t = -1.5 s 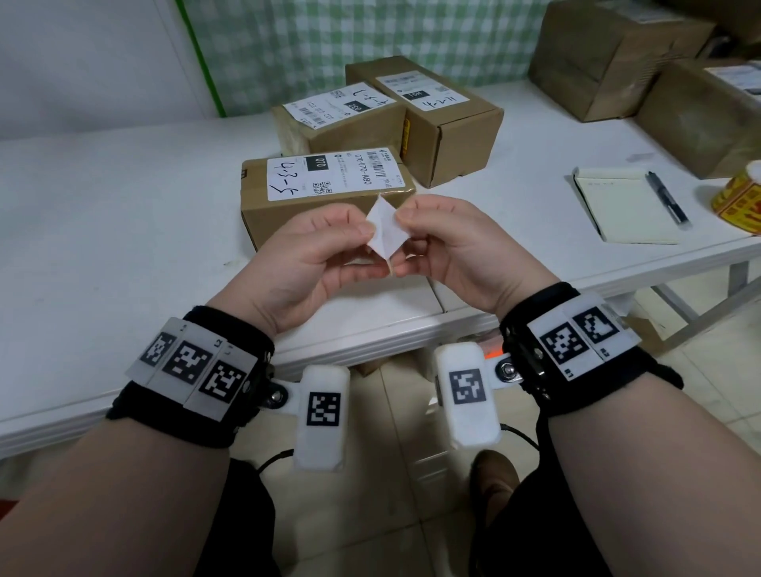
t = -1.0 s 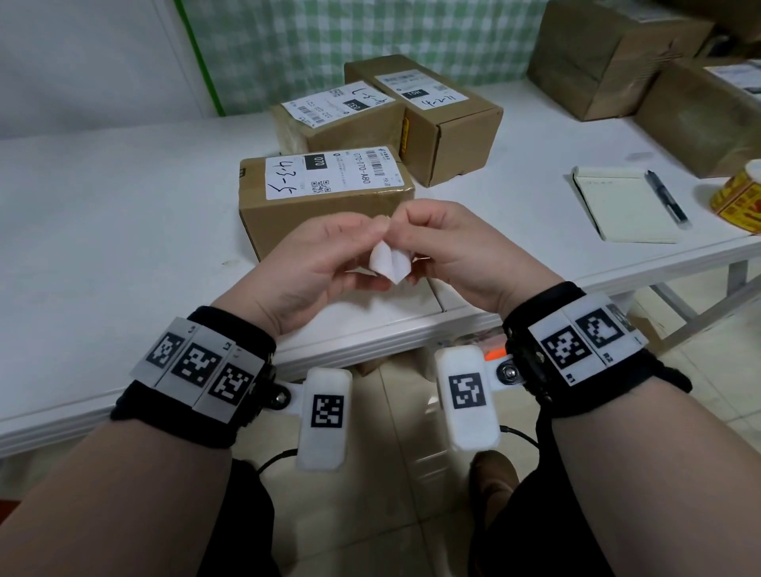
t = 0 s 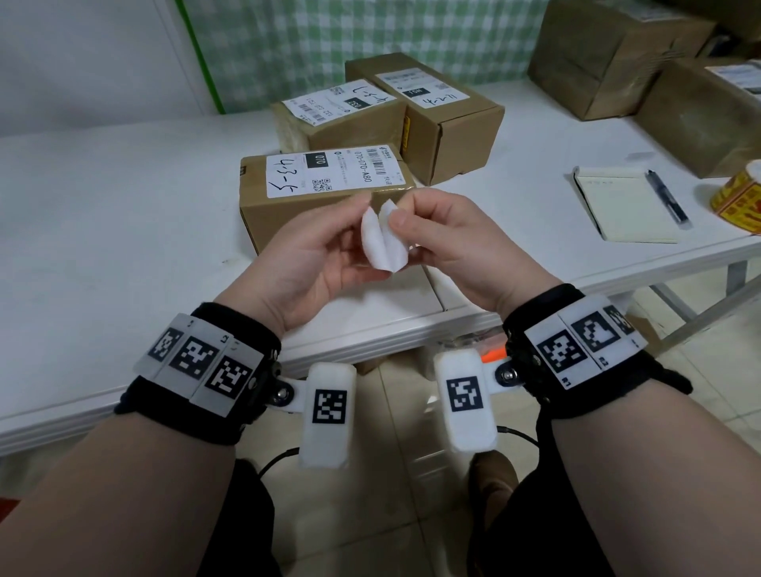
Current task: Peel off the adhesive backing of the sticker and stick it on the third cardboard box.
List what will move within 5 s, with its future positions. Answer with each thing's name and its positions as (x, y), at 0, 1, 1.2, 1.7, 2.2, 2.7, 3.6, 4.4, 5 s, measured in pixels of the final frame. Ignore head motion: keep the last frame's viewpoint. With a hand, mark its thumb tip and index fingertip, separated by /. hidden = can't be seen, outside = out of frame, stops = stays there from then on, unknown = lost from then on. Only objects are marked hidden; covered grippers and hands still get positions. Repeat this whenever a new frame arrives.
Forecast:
yellow and red fragile sticker: (382, 242) (379, 241) (382, 250) (383, 270) (390, 249) (381, 237) (393, 234) (388, 224) (400, 184)
white sticker backing paper: (389, 240) (388, 241) (389, 250) (403, 262) (406, 240) (413, 203) (441, 200) hidden hidden
left hand: (377, 207)/(389, 222) (361, 228)/(372, 224) (362, 240)/(376, 238) (405, 242)/(392, 255) (379, 235)/(386, 241) (364, 228)/(387, 216) (398, 232)/(408, 214) (402, 243)/(392, 209) (357, 217)/(355, 191)
right hand: (388, 218)/(396, 236) (391, 224)/(403, 228) (384, 240)/(400, 238) (384, 240)/(398, 238) (390, 217)/(412, 228) (397, 214)/(407, 212) (430, 193)/(433, 196) (474, 191)/(465, 184) (409, 207)/(419, 209)

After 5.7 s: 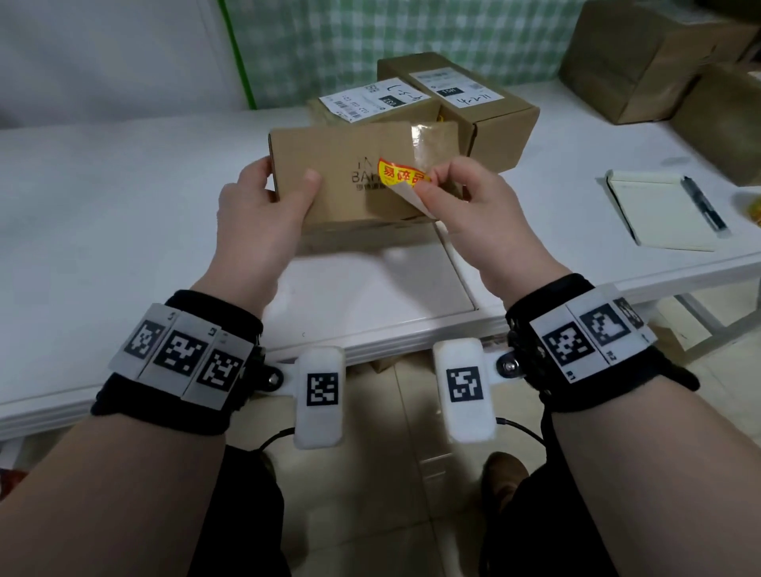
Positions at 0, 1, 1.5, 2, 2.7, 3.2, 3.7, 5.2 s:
yellow and red fragile sticker: (404, 182) (382, 183) (388, 175) (394, 167) (357, 167) (211, 97) (261, 91) hidden
cardboard box marked 4-3-5: (363, 175) (363, 191) (372, 190) (374, 190) (344, 179) (192, 115) (236, 87) (309, 113)
small taped cardboard box: (372, 105) (372, 105) (372, 105) (372, 105) (372, 105) (372, 105) (365, 127) (382, 111)
long cardboard box with label: (464, 107) (464, 107) (464, 107) (464, 107) (464, 107) (464, 107) (464, 107) (450, 92)
left hand: (310, 164)/(290, 151) (353, 251)/(303, 156) (356, 247)/(303, 157) (349, 249)/(303, 156) (327, 249)/(275, 154) (213, 155)/(111, 75) (277, 120)/(212, 37) (347, 133)/(300, 99)
right hand: (416, 185)/(427, 197) (402, 182)/(409, 174) (348, 234)/(353, 169) (329, 257)/(365, 159) (370, 231)/(379, 152) (331, 181)/(351, 149) (409, 131)/(383, 75) (415, 103)/(429, 127)

